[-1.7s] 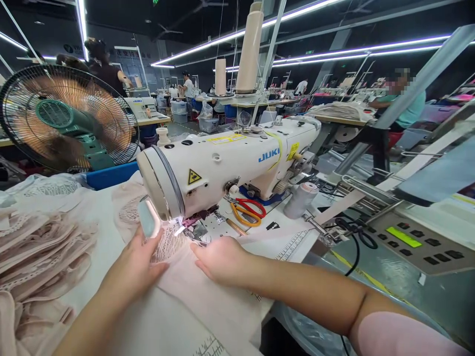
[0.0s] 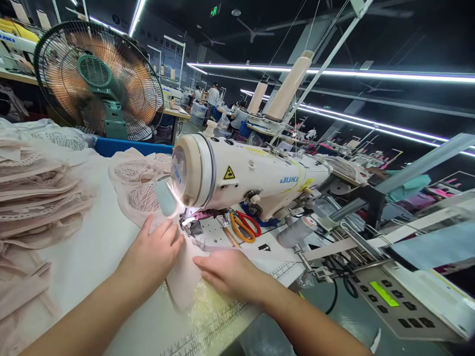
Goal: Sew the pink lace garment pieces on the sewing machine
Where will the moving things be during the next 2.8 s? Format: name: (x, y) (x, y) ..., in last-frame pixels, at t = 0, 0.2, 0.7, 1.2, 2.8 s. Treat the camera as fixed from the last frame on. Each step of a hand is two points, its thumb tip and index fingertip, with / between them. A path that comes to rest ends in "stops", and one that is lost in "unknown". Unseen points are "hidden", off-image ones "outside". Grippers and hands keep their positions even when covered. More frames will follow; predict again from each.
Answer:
pink lace garment piece: (147, 206) (147, 201) (146, 197) (143, 195) hidden
left hand: (170, 250)/(181, 239) (178, 257)/(180, 265) (180, 269)/(180, 275) (171, 249)/(179, 255) unknown
right hand: (203, 273)/(197, 266) (201, 273)/(195, 262) (200, 272)/(195, 261) (191, 261)/(187, 242) (202, 267)/(190, 259)

